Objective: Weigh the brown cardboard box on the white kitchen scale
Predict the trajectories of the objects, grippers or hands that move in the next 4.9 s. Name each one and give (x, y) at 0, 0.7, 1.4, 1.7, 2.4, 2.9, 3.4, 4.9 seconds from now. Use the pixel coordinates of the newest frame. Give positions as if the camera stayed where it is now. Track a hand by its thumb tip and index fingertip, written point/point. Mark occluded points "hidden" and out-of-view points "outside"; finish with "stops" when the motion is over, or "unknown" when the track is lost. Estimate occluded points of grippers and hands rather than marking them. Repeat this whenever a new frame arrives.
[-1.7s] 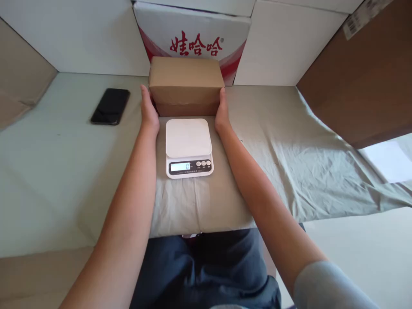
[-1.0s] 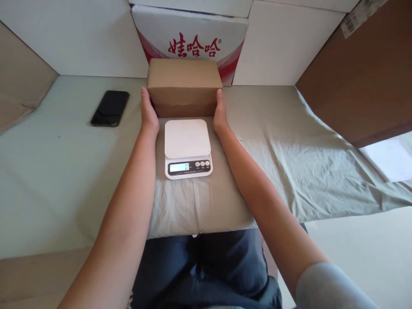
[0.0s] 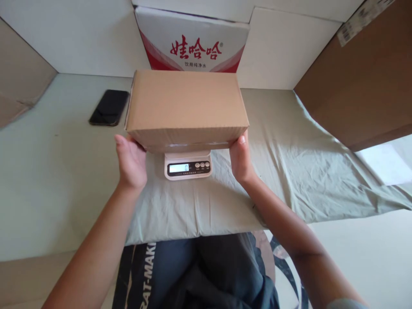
left hand: (100, 142)/(155, 125) (103, 146)/(153, 125) (104, 146)/(152, 126) (105, 146)/(153, 126) (79, 148)/(121, 113) (85, 153)/(125, 115) (95, 148)/(141, 116) (92, 146)/(142, 114)
right hand: (239, 137)/(232, 105) (233, 138)/(224, 108) (235, 137)/(225, 109) (235, 137)/(225, 109) (268, 124)/(259, 99) (253, 126)/(245, 109) (247, 123)/(239, 112) (249, 123)/(236, 109)

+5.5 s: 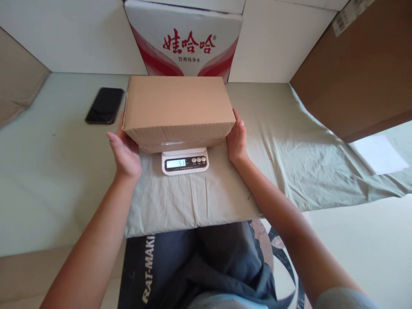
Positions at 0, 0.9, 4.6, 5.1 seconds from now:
brown cardboard box: (178, 113) (178, 113) (180, 87) (180, 86)
left hand: (92, 142)/(138, 112) (91, 143)/(135, 109) (115, 83)/(150, 89) unknown

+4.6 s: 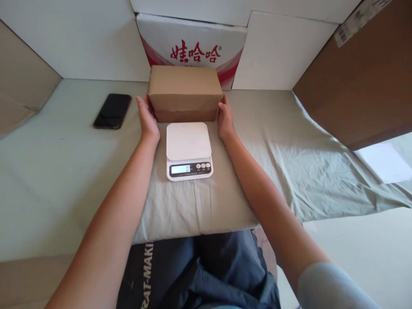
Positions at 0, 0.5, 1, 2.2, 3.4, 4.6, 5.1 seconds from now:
brown cardboard box: (185, 94) (185, 93) (184, 90) (191, 116) stops

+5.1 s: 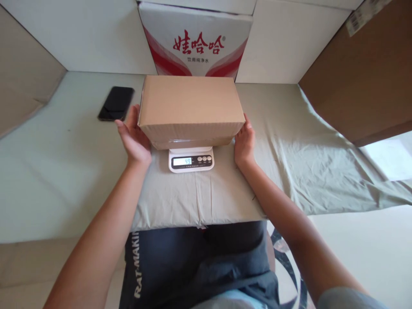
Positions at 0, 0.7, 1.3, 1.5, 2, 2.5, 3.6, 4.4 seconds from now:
brown cardboard box: (191, 112) (191, 112) (191, 112) (191, 112) (191, 112) (191, 112) (190, 113) (198, 79)
left hand: (95, 111)/(139, 107) (96, 110)/(139, 106) (102, 108)/(141, 105) (103, 110)/(144, 106) (101, 110)/(143, 105) (111, 123)/(136, 106) (139, 133)/(156, 131) (122, 88)/(164, 96)
right hand: (248, 122)/(240, 112) (245, 122)/(235, 114) (243, 121)/(233, 115) (244, 121)/(233, 115) (244, 121)/(231, 114) (249, 122)/(239, 109) (241, 133)/(224, 119) (249, 105)/(231, 96)

